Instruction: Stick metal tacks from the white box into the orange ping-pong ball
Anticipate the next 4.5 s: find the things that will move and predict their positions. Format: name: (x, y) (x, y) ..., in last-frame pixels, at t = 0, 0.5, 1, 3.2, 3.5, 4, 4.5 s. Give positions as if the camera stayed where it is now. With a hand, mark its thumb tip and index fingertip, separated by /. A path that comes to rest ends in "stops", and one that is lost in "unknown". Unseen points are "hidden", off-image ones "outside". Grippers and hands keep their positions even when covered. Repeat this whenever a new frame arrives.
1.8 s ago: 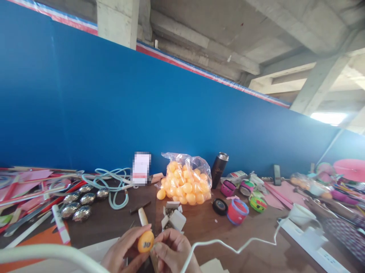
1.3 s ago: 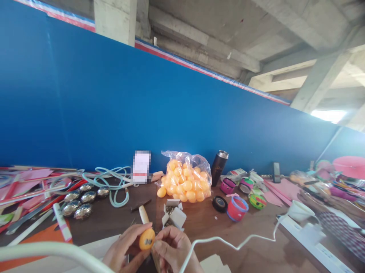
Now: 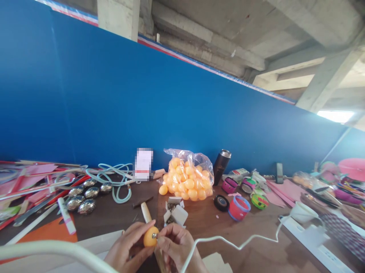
left hand: (153, 245)/(158, 225) (153, 246)/(158, 226) (154, 245)/(159, 226) (152, 249)/(157, 229) (153, 250)/(157, 229) (151, 249)/(156, 229) (152, 254)/(157, 231)

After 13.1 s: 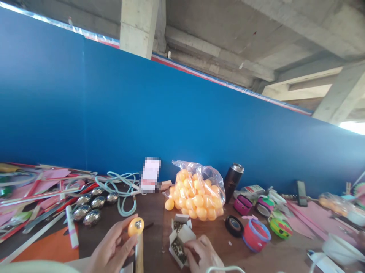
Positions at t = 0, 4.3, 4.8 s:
orange ping-pong ball: (136, 227) (147, 244) (142, 247)
left hand: (136, 234)/(136, 218) (147, 254)/(150, 231) (149, 255)/(150, 236)
right hand: (187, 246)/(185, 248) (163, 237)/(164, 247) unknown

